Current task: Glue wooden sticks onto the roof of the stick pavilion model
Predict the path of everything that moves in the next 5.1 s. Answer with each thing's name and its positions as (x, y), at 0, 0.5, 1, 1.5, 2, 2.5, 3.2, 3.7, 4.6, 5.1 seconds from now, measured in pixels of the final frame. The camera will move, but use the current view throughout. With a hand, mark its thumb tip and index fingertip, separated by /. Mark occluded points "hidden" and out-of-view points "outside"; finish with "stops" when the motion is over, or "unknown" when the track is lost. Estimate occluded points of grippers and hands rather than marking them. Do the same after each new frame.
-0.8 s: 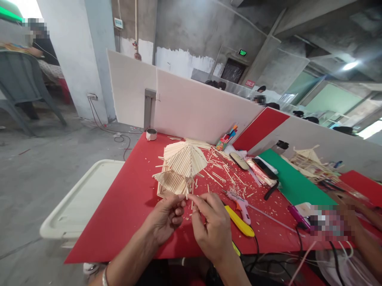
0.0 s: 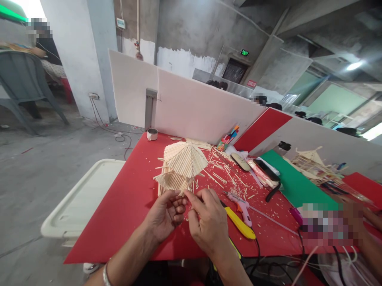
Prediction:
yellow and black cutting pliers: (235, 249) (235, 249) (235, 249) (236, 238) (225, 241) (225, 247) (221, 240) (213, 236) (213, 227) (233, 243)
short wooden stick: (184, 191) (188, 192) (197, 212) (206, 212) (213, 218) (214, 219) (212, 216) (211, 215) (209, 212) (202, 214)
left hand: (180, 192)/(182, 196) (187, 198)/(185, 200) (199, 218)/(192, 222) (210, 219)/(203, 221) (222, 225)/(214, 226) (220, 225)/(217, 225) (214, 223)/(216, 227) (212, 221)/(214, 230) (215, 218)/(210, 215) (210, 224)/(200, 234)
right hand: (194, 207)/(184, 190) (198, 210)/(189, 190) (206, 249)/(223, 225) (227, 265)/(227, 229) (218, 276)/(220, 233) (219, 281)/(221, 236) (215, 276)/(225, 237) (210, 279)/(218, 233) (208, 245)/(211, 221) (208, 217)/(197, 221)

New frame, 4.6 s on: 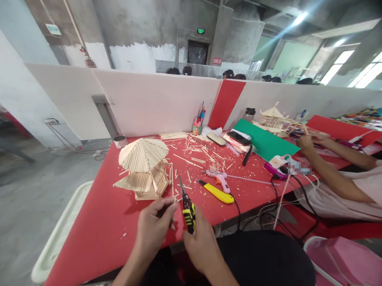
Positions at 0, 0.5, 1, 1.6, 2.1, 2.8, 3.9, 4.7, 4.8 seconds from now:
pink hot glue gun: (220, 177) (220, 177) (220, 177) (220, 177) (220, 177) (220, 177) (219, 180) (191, 169) (187, 170)
short wooden stick: (175, 200) (167, 206) (160, 209) (151, 195) (151, 187) (153, 187) (156, 187) (151, 192) (151, 192)
left hand: (179, 204)/(178, 203) (173, 212)/(169, 224) (161, 211)/(160, 224) (149, 200)/(151, 207) (152, 192)/(151, 199) (153, 193)/(151, 196) (157, 192)/(152, 196) (152, 197)/(154, 204) (151, 197)/(155, 202)
right hand: (188, 229)/(190, 206) (170, 206)/(165, 213) (177, 195)/(183, 212) (160, 201)/(156, 192) (160, 202)/(149, 190) (159, 200)/(151, 186) (220, 182)/(225, 182) (185, 181)/(198, 167) (185, 181)/(195, 168)

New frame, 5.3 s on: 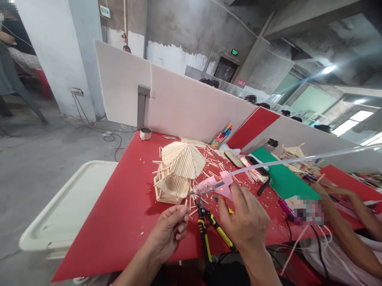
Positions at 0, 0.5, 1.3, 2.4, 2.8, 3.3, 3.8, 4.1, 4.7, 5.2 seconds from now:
short wooden stick: (186, 202) (186, 202) (190, 193) stops
left hand: (188, 209)/(185, 216) (188, 210)/(184, 216) (192, 199)/(188, 206) (187, 198)/(187, 201) (188, 200)/(188, 201) (188, 200)/(186, 202) (189, 200)/(186, 202) (189, 201)/(186, 203) (190, 198)/(186, 203) (189, 201)/(185, 204)

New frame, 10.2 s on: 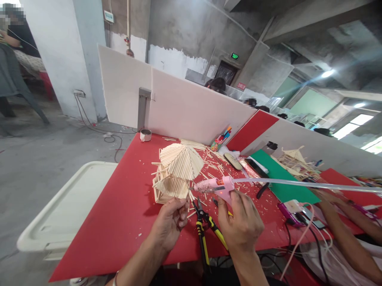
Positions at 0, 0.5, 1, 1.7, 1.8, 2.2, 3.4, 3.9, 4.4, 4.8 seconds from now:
pink hot glue gun: (221, 186) (221, 186) (218, 183) (222, 185) (222, 185) (221, 186) (222, 187) (222, 187) (222, 188) (243, 192)
left hand: (186, 201)/(184, 204) (186, 201)/(184, 204) (186, 202)/(183, 205) (186, 201)/(183, 204) (186, 202)/(184, 204) (186, 201)/(184, 203) (187, 199)/(184, 203) (182, 201)/(183, 203) (182, 202)/(183, 203) (188, 209)/(184, 213)
right hand: (224, 196)/(228, 190) (226, 197)/(228, 190) (223, 194)/(225, 186) (216, 192)/(230, 189) (216, 192)/(230, 190) (215, 193)/(229, 190) (217, 195)/(229, 191) (217, 195)/(229, 191) (217, 196)/(230, 191) (233, 197)/(249, 196)

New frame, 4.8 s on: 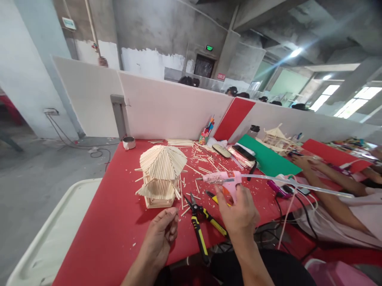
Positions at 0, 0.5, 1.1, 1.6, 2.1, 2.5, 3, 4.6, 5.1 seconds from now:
yellow and black cutting pliers: (199, 216) (199, 216) (199, 216) (201, 220) (197, 217) (198, 215) (201, 199) (211, 235) (197, 234)
pink hot glue gun: (228, 180) (236, 189) (241, 191) stops
short wooden stick: hidden hidden (188, 173) (207, 194) (187, 216) (176, 216) (175, 208) (192, 206) (192, 209)
left hand: (176, 210)/(174, 214) (202, 203)/(200, 206) (188, 186)/(194, 187) (209, 197)/(211, 195) (181, 221)/(183, 224) (174, 216)/(176, 218) (177, 215)/(179, 215) (192, 209)/(194, 215) (196, 213)/(196, 224)
right hand: (218, 188)/(233, 183) (232, 192)/(240, 192) (247, 197)/(250, 190) (224, 223)/(217, 213) (209, 227)/(206, 215) (203, 231)/(204, 213) (201, 207)/(197, 204) (219, 261)/(204, 233) (211, 269)/(210, 227)

